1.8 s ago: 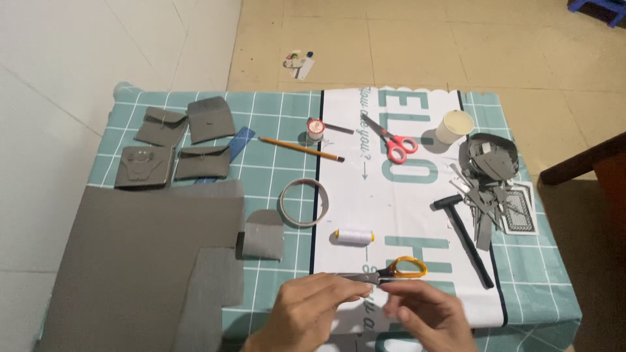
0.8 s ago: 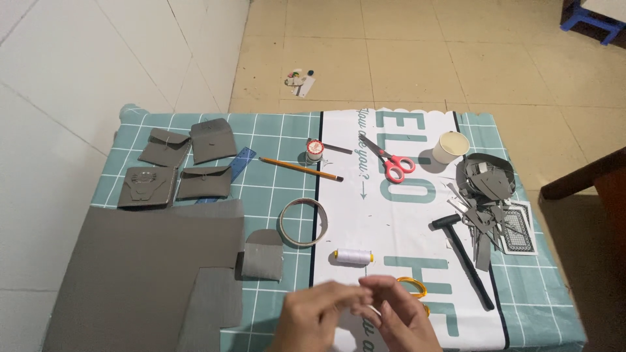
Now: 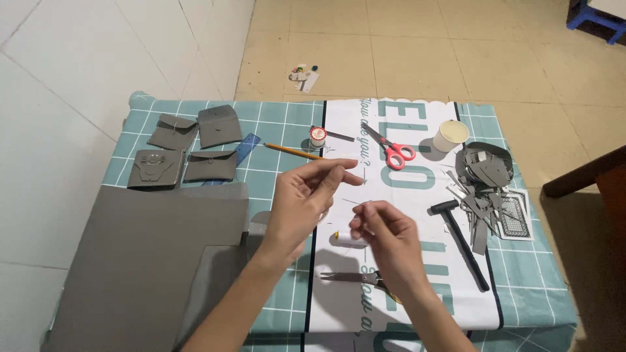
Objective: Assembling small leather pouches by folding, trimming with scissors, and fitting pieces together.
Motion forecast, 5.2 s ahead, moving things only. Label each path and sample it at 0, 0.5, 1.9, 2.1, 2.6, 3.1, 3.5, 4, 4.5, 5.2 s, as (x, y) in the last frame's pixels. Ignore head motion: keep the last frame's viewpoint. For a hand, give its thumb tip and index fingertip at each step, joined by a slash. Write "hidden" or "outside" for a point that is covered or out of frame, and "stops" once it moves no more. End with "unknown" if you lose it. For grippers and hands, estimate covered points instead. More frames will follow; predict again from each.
sewing needle with white thread: (352, 202) (363, 201) (220, 135) (229, 135) (244, 131) (269, 125) (208, 95) (219, 106) (217, 113) (175, 93)
left hand: (342, 165)/(357, 163) (360, 205)/(364, 214) (220, 142)/(230, 140) (226, 143)/(237, 142) (292, 170)/(300, 178) (257, 150)/(278, 157) (209, 110)/(221, 108) (219, 116)/(231, 116) (217, 124)/(227, 123) (179, 107)/(192, 105)
right hand: (367, 208)/(355, 213) (378, 196)/(372, 191) (459, 184)/(445, 182) (470, 178)/(459, 174) (506, 149)/(498, 162) (394, 217)/(399, 220) (387, 246)/(416, 257) (384, 265)/(419, 274) (377, 264)/(407, 274) (408, 282)/(404, 283)

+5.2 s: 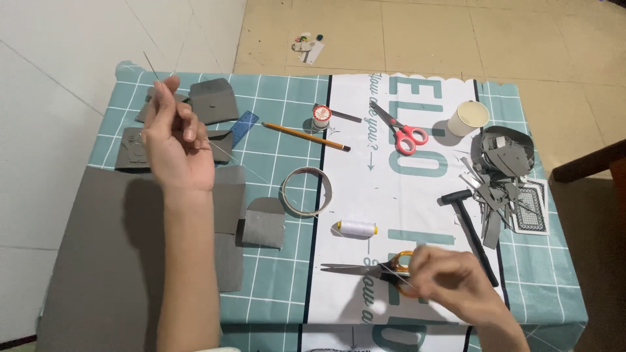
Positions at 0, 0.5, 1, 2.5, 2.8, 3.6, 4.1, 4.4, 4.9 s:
small folded grey leather pouch: (264, 224) (264, 224) (264, 224) (264, 224) (264, 224) (264, 224) (266, 231) (267, 211) (339, 183)
sewing needle with white thread: (152, 67) (138, 59) (118, 46) (145, 82) hidden hidden hidden (501, 179) (478, 152)
left hand: (157, 85)/(174, 81) (309, 202)/(324, 200) (135, 80)/(160, 73) (151, 92)/(169, 89) (366, 186)/(376, 190) (276, 213)/(280, 202) (272, 243)/(247, 218) (275, 224)/(259, 202) (344, 184)/(336, 181)
right hand: (417, 290)/(413, 291) (529, 132)/(512, 121) (368, 215)/(384, 224) (414, 235)/(431, 224) (437, 190)/(424, 182) (617, 173)/(609, 169) (584, 155)/(577, 158) (508, 178)/(505, 178) (419, 270)/(414, 271)

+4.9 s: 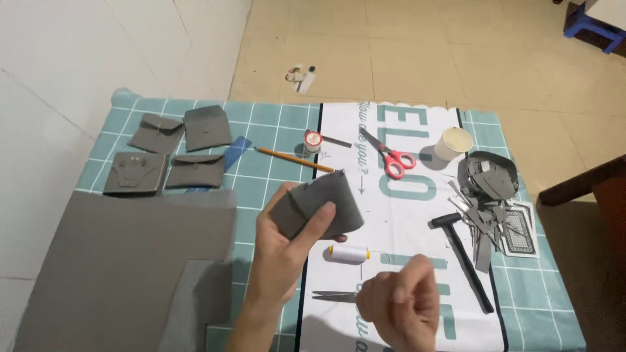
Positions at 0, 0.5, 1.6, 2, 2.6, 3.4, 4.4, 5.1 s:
small folded grey leather pouch: (319, 206) (346, 157) (365, 181) (373, 178) (371, 178) (370, 158) (347, 178) (340, 170)
sewing needle with white thread: (459, 175) (438, 151) (372, 184) (383, 171) (394, 162) hidden (367, 181) (363, 180)
left hand: (330, 207)/(323, 204) (347, 170)/(337, 160) (357, 184)/(356, 180) (358, 186)/(362, 187) (352, 186)/(348, 183) (365, 187)/(342, 142) (359, 183)/(357, 173) (358, 183)/(354, 171)
right hand: (406, 295)/(402, 296) (442, 165)/(440, 165) (378, 185)/(377, 187) (387, 177)/(385, 176) (401, 169)/(400, 165) (370, 191)/(368, 191) (373, 187)/(372, 181) (370, 191)/(367, 177)

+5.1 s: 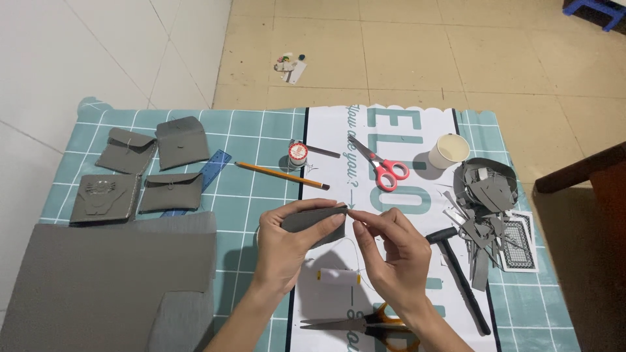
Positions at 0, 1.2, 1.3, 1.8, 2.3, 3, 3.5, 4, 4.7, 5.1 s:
small folded grey leather pouch: (317, 224) (317, 234) (315, 239) (320, 244) (323, 235) (321, 236) (320, 231) (333, 257) (319, 254) (320, 240)
sewing needle with white thread: (348, 213) (347, 218) (347, 220) (350, 222) (352, 218) (352, 218) (351, 210) (436, 192) (396, 208) (370, 218)
left hand: (343, 217)/(338, 203) (335, 223)/(342, 218) (333, 225)/(343, 220) (323, 229)/(346, 228) (347, 222)/(345, 214) (339, 222)/(348, 216) (344, 225)/(348, 222) (357, 252)/(356, 243) (344, 250)/(343, 240) (343, 239)/(341, 230)
right hand: (357, 225)/(353, 210) (355, 227)/(352, 224) (355, 228)/(351, 226) (355, 228)/(352, 227) (359, 228)/(358, 220) (355, 226)/(355, 227) (362, 221)/(354, 208) (434, 208)/(447, 190) (618, 182)/outside (514, 192)/(525, 194)

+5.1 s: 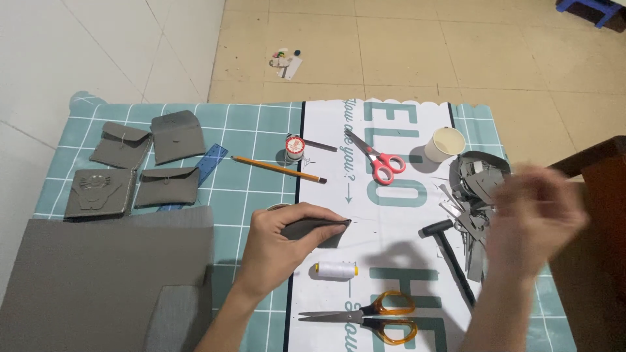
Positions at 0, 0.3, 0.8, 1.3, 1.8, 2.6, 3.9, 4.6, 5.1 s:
small folded grey leather pouch: (318, 232) (309, 227) (313, 228) (322, 233) (319, 235) (313, 238) (326, 253) (323, 267) (334, 287)
sewing needle with white thread: (368, 210) (346, 219) (348, 217) (349, 218) (346, 216) (347, 218) hidden hidden hidden
left hand: (341, 230)/(339, 221) (338, 222)/(338, 214) (339, 221)/(337, 214) (336, 225)/(343, 219) (332, 221)/(339, 216) (332, 223)/(345, 219) (347, 250)/(321, 231) (343, 270)/(330, 243) (351, 294)/(354, 267)
right hand: (509, 183)/(520, 184) (354, 228)/(355, 225) (355, 228)/(354, 217) (356, 227)/(353, 221) (349, 232)/(350, 228) (365, 232)/(367, 237) (465, 161)/(454, 160) outside unknown

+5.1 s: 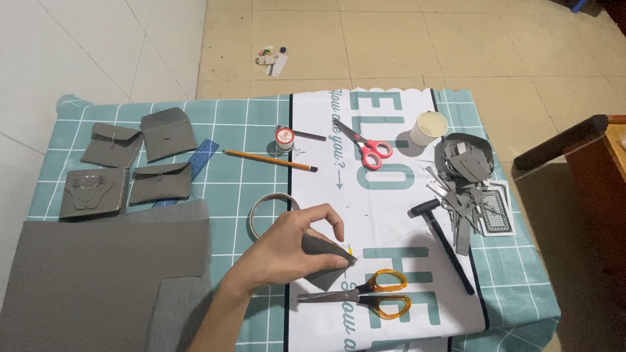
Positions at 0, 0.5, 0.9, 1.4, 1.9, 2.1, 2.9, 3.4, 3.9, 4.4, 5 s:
small folded grey leather pouch: (326, 261) (307, 218) (310, 214) (312, 216) (314, 220) (316, 231) (299, 217) (322, 223) (280, 201) (313, 220) (314, 248)
sewing needle with white thread: hidden hidden hidden (339, 206) (344, 207) (347, 212) (329, 177) (348, 202) (310, 167) (342, 198) hidden
left hand: (342, 267)/(343, 241) (333, 218)/(332, 207) (329, 205)/(327, 196) (334, 207)/(326, 200) (335, 212)/(336, 204) (335, 220)/(340, 214) (319, 198)/(328, 192) (339, 218)/(342, 200) (303, 188)/(288, 160) (336, 214)/(322, 176) (331, 247)/(336, 206)

